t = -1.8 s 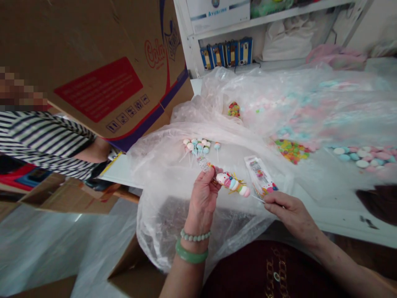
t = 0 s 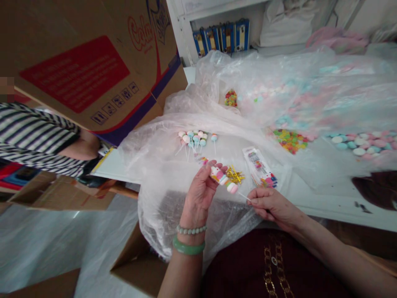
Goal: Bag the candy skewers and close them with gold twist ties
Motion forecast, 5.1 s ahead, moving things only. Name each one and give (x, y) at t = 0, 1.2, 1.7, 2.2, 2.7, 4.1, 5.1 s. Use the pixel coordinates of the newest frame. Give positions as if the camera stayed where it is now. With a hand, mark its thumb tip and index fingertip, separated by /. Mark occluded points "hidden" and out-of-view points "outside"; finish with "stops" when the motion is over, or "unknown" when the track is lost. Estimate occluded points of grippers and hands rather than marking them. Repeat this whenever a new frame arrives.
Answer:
marshmallow candy skewer: (225, 180) (222, 179) (221, 178) (220, 176) (218, 175) (215, 171) (215, 166)
left hand: (212, 165)/(213, 164) (208, 164)/(217, 166) (213, 167)/(215, 166) (216, 168)/(221, 167) (221, 169)/(222, 167) (234, 175)/(237, 167) (213, 177)/(214, 181)
right hand: (250, 201)/(249, 205) (246, 204)/(247, 205) (249, 195)/(249, 203) (245, 197)/(247, 197) (237, 190)/(239, 198) (232, 179)/(230, 184) (242, 173)/(241, 177)

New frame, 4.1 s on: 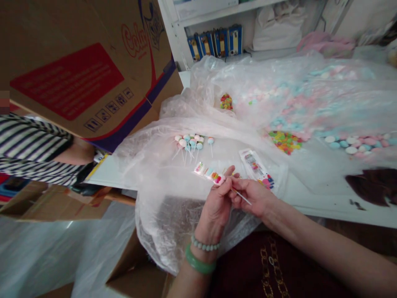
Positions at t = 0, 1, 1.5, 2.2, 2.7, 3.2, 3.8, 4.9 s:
marshmallow candy skewer: (212, 175) (212, 170) (221, 170) (225, 167) (231, 170) (232, 171) (239, 184) (216, 198)
printed clear candy bag: (209, 174) (213, 168) (221, 167) (226, 165) (231, 169) (234, 168) (240, 181) (214, 200)
gold twist tie: hidden (235, 175) (239, 170) (226, 179) (223, 177) (227, 182) (234, 199) (221, 177)
left hand: (231, 179)/(234, 171) (211, 181)/(212, 186) (224, 180)/(222, 184) (227, 179)/(227, 187) (232, 183)/(229, 191) (229, 180)/(227, 190) (236, 194)/(237, 203) (213, 181)/(232, 192)
right hand: (229, 183)/(228, 189) (240, 176)/(239, 180) (242, 170)/(241, 174) (231, 181)/(228, 187) (232, 185)/(222, 184) (230, 187)/(230, 184) (234, 197)/(236, 199) (221, 186)/(228, 188)

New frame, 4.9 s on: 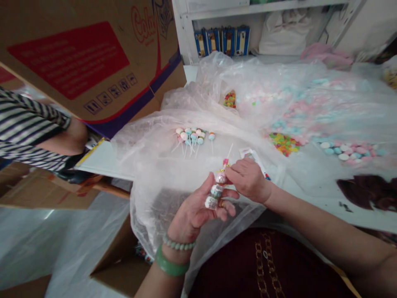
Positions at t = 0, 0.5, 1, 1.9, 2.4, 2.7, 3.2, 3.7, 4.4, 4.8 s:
marshmallow candy skewer: (217, 190) (172, 195) (116, 201) hidden hidden hidden hidden hidden hidden hidden
marshmallow candy skewer: (212, 137) (212, 137) (212, 137) (211, 138) (230, 161) (242, 169) (240, 173) (235, 176) (230, 179) (231, 178)
printed clear candy bag: (216, 191) (170, 196) (114, 203) hidden hidden hidden hidden hidden hidden hidden
printed clear candy bag: hidden hidden (259, 166) (195, 176) (201, 166) (203, 163) (205, 162) (210, 164) stops
right hand: (224, 179)/(230, 181) (230, 179)/(231, 184) (266, 161)/(265, 165) (217, 145)/(215, 147) (253, 175)/(255, 179) (266, 186)/(267, 193) (268, 191)/(262, 190) (261, 189)/(258, 192) (245, 196)/(247, 200) (245, 195)/(246, 199)

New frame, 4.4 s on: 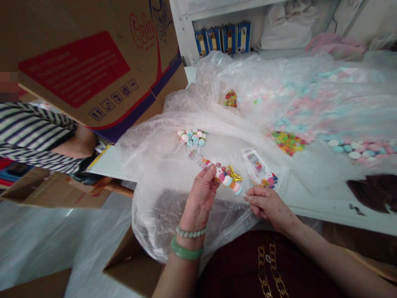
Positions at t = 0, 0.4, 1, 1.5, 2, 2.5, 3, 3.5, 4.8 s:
marshmallow candy skewer: (229, 181) (230, 180) (229, 180) (229, 177) (229, 177) (229, 180) (228, 174) (226, 173) (225, 170)
printed clear candy bag: (207, 165) (209, 164) (207, 164) (207, 169) (207, 169) (209, 165) (218, 165) (216, 168) (221, 168)
left hand: (216, 166)/(219, 165) (217, 166)/(220, 166) (217, 165)/(219, 166) (217, 167)/(219, 172) (218, 168)/(220, 173) (217, 167)/(218, 164) (224, 167)/(231, 169) (221, 167)/(225, 166) (238, 180)/(234, 176)
right hand: (245, 198)/(248, 203) (245, 198)/(246, 202) (247, 202)/(245, 205) (250, 190)/(248, 193) (247, 190)/(248, 195) (244, 195)/(245, 199) (238, 192)/(239, 192) (243, 188)/(241, 193) (244, 184)/(240, 187)

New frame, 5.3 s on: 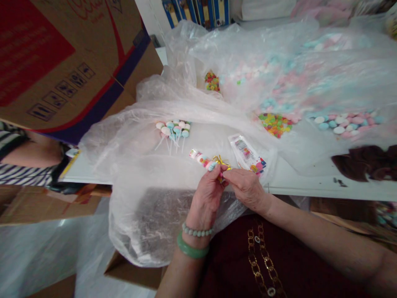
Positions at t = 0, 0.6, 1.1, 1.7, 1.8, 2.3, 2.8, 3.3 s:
marshmallow candy skewer: (206, 162) (200, 161) (217, 152) (196, 157) (199, 158) (200, 156) (198, 154) (203, 155)
printed clear candy bag: (203, 161) (197, 160) (218, 149) (196, 155) (199, 155) (200, 154) (197, 152) (203, 152)
gold twist tie: hidden hidden hidden (225, 158) (226, 158) (223, 152) (226, 155) (221, 148)
left hand: (220, 165)/(223, 168) (218, 165)/(220, 158) (216, 166)/(217, 172) (199, 170)/(200, 172) (202, 170)/(202, 172) (203, 169)/(204, 170) (200, 168)/(202, 170) (208, 166)/(209, 171)
right hand: (228, 178)/(224, 184) (217, 171)/(215, 173) (214, 156)/(217, 151) (230, 162)/(230, 165) (233, 158)/(232, 163) (233, 154)/(225, 152) (227, 154)/(229, 159) (222, 150)/(222, 154)

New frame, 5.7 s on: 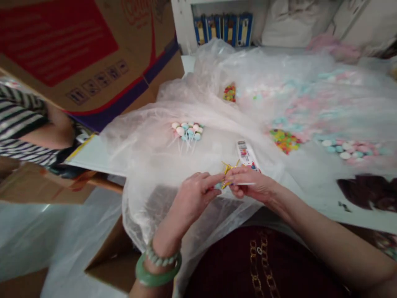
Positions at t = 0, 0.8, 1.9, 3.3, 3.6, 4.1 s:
marshmallow candy skewer: hidden hidden (213, 135) (234, 169) (232, 173) (227, 176)
printed clear candy bag: hidden (250, 161) (181, 173) (198, 160) (195, 161) (203, 159)
left hand: (221, 192)/(224, 178) (161, 174)/(159, 171) (185, 171)/(185, 172) (200, 160)/(203, 160) (201, 160)/(202, 159) (211, 162)/(215, 162)
right hand: (227, 179)/(229, 184) (262, 159)/(260, 161) (217, 143)/(215, 144) (261, 184)/(259, 191) (262, 193)/(253, 190) (248, 192)/(249, 197)

